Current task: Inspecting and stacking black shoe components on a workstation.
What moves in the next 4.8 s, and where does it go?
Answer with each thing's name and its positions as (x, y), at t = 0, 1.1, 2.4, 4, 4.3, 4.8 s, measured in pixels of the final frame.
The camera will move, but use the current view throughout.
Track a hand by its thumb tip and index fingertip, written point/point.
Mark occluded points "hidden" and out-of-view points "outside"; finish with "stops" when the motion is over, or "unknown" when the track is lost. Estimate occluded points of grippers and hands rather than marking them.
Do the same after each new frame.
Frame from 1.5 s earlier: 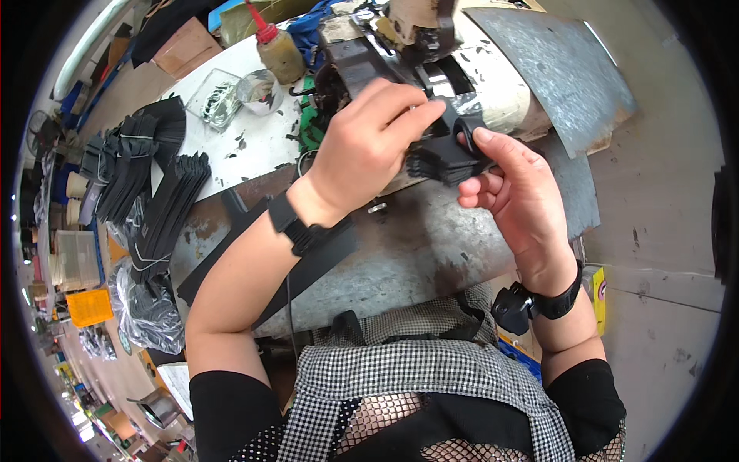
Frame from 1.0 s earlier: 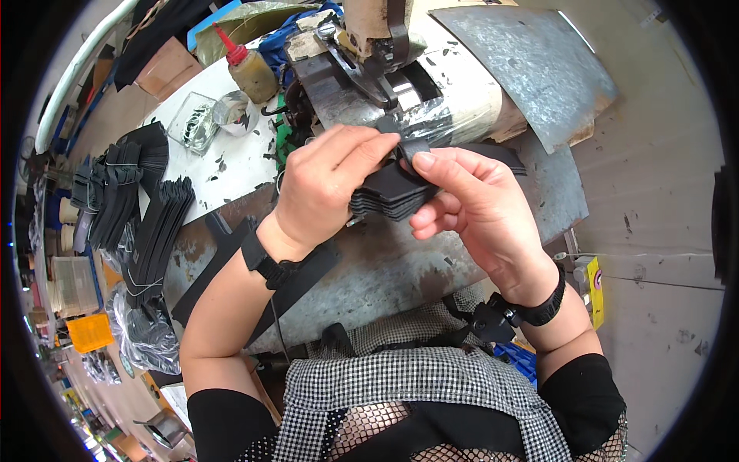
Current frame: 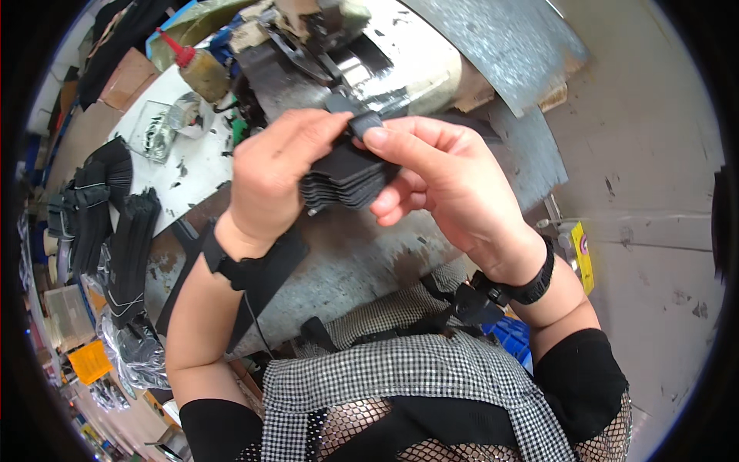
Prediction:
stack of black T-shaped shoe pieces: (352, 171) (353, 165) (522, 8) (501, 37) stops
left hand: (322, 143)/(342, 116) (323, 156)/(343, 121) (282, 199)/(290, 180) (520, 239)/(524, 194) (512, 242)/(516, 205) (507, 261)/(497, 231)
right hand: (378, 126)/(361, 144) (383, 132)/(356, 139) (542, 14)/outside (394, 115)/(422, 108) (402, 117)/(409, 114) (424, 123)/(426, 115)

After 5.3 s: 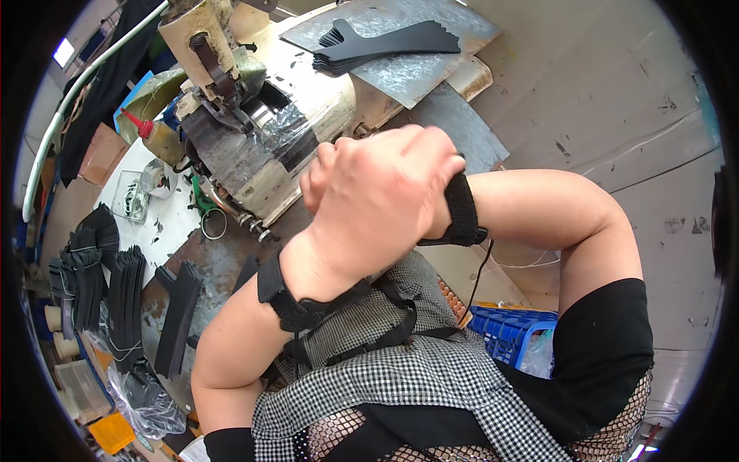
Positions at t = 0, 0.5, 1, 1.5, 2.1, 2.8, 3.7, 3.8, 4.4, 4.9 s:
left hand: (448, 161)/(441, 154) (406, 149)/(395, 148) (419, 207)/(454, 210) (419, 235)/(430, 242) (424, 241)/(449, 241) (383, 230)/(386, 232) (439, 255)/(436, 214) (437, 253)/(435, 213) (435, 254)/(423, 222) (434, 253)/(422, 232)
right hand: (329, 221)/(323, 204) (333, 248)/(314, 236) (358, 255)/(350, 253) (350, 258)/(350, 252) (336, 300)/(320, 285) (343, 343)/(339, 331) (312, 178)/(321, 170) (314, 178)/(323, 170) (324, 190)/(330, 192) (333, 151)/(324, 163)

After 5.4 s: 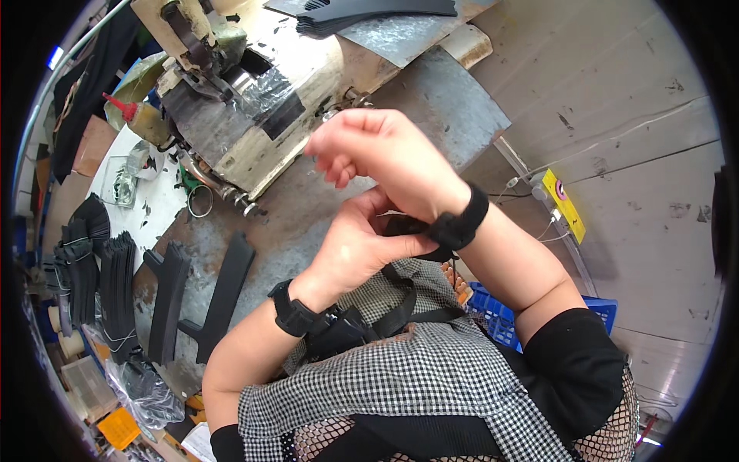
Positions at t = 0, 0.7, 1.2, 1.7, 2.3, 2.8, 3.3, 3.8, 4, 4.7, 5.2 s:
left hand: (431, 245)/(424, 208) (432, 253)/(421, 179) (381, 193)/(390, 169) (419, 215)/(420, 224) (420, 230)/(426, 213) (397, 240)/(425, 225) (212, 236)/(222, 218) (189, 277)/(193, 263) (184, 286)/(186, 271) (240, 328)/(207, 300) (238, 358)/(201, 340)
right hand: (319, 145)/(314, 154) (307, 153)/(315, 150) (302, 198)/(306, 185) (310, 342)/(313, 323) (318, 374)/(322, 369) (324, 352)/(324, 348) (288, 137)/(295, 164) (295, 144)/(297, 164) (282, 150)/(283, 166) (273, 198)/(272, 205) (258, 308)/(221, 293)

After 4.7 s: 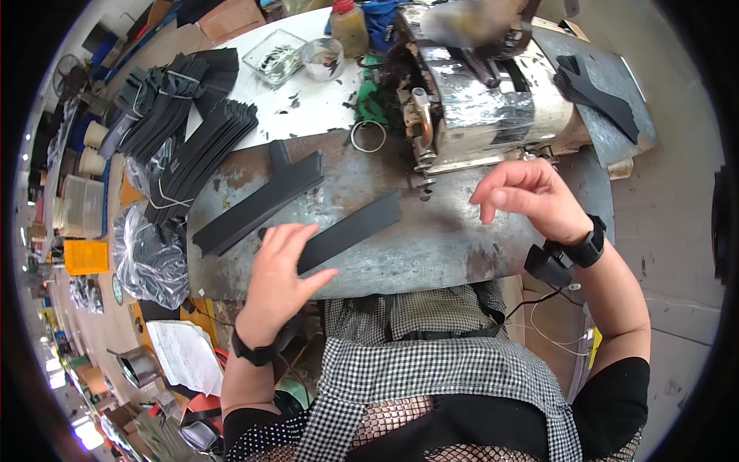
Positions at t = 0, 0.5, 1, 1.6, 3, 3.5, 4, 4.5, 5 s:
stack of black T-shaped shoe pieces: (338, 237) (338, 237) (334, 250) stops
left hand: (329, 273)/(315, 227) (294, 294)/(270, 257) (303, 287)/(284, 262) (296, 271)/(276, 242) (440, 278)/(439, 277) (438, 199)/(433, 191) (433, 147)/(424, 152) (370, 156)/(370, 168) (365, 190)/(362, 189)
right hand: (492, 199)/(479, 200) (372, 268)/(347, 233) (333, 269)/(321, 249) (338, 273)/(320, 242) (373, 209)/(392, 223) (359, 274)/(390, 221) (343, 247)/(369, 206) (315, 246)/(331, 209) (332, 269)/(342, 234)

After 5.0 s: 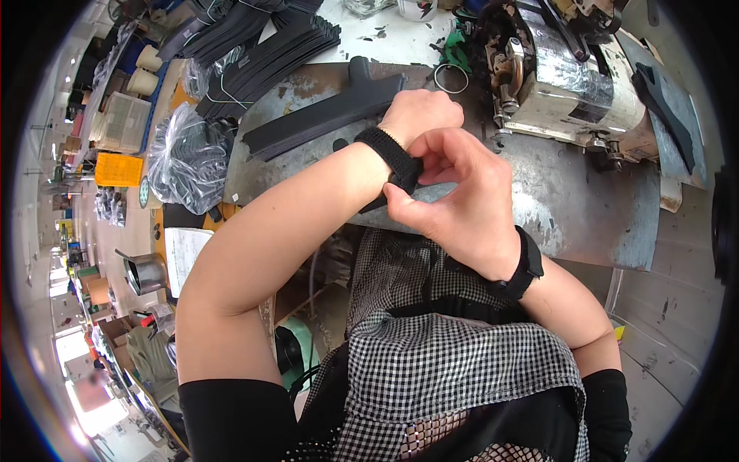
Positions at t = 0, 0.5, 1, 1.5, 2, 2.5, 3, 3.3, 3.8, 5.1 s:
left hand: (437, 130)/(433, 130) (467, 130)/(463, 123) (502, 89)/(499, 92) (529, 83)/(526, 80) (532, 222)/(542, 211) (595, 322)/(597, 309) (563, 317)/(565, 310) (546, 323)/(543, 313) (531, 284)/(526, 281) (324, 166)/(326, 156)
right hand: (396, 184)/(417, 148) (408, 206)/(428, 170) (412, 191)/(428, 154) (418, 207)/(447, 166) (464, 181)/(462, 163) (452, 221)/(427, 251) (457, 245)/(456, 250) (472, 197)/(487, 187) (482, 281)/(477, 252) (477, 338)/(452, 314)

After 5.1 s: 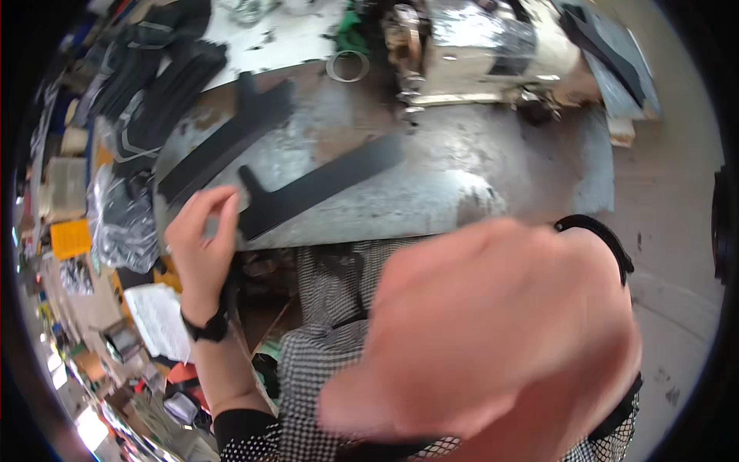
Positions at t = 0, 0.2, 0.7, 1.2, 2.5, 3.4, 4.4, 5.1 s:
stack of black T-shaped shoe pieces: (318, 186) (318, 186) (318, 186) (315, 201) (480, 150) (500, 123) (502, 120) (499, 94)
left hand: (233, 199)/(232, 190) (239, 225)/(230, 211) (271, 243)/(246, 204) (279, 243)/(257, 214) (463, 134)/(454, 123) (468, 132)/(505, 82) (460, 136)/(494, 89) (439, 65)/(476, 39)
right hand: (398, 377)/(346, 375) (421, 347)/(367, 326) (342, 231)/(305, 187) (312, 222)/(301, 201) (501, 237)/(498, 156) (540, 114)/(485, 136) (504, 119)/(485, 128) (532, 74)/(501, 82)

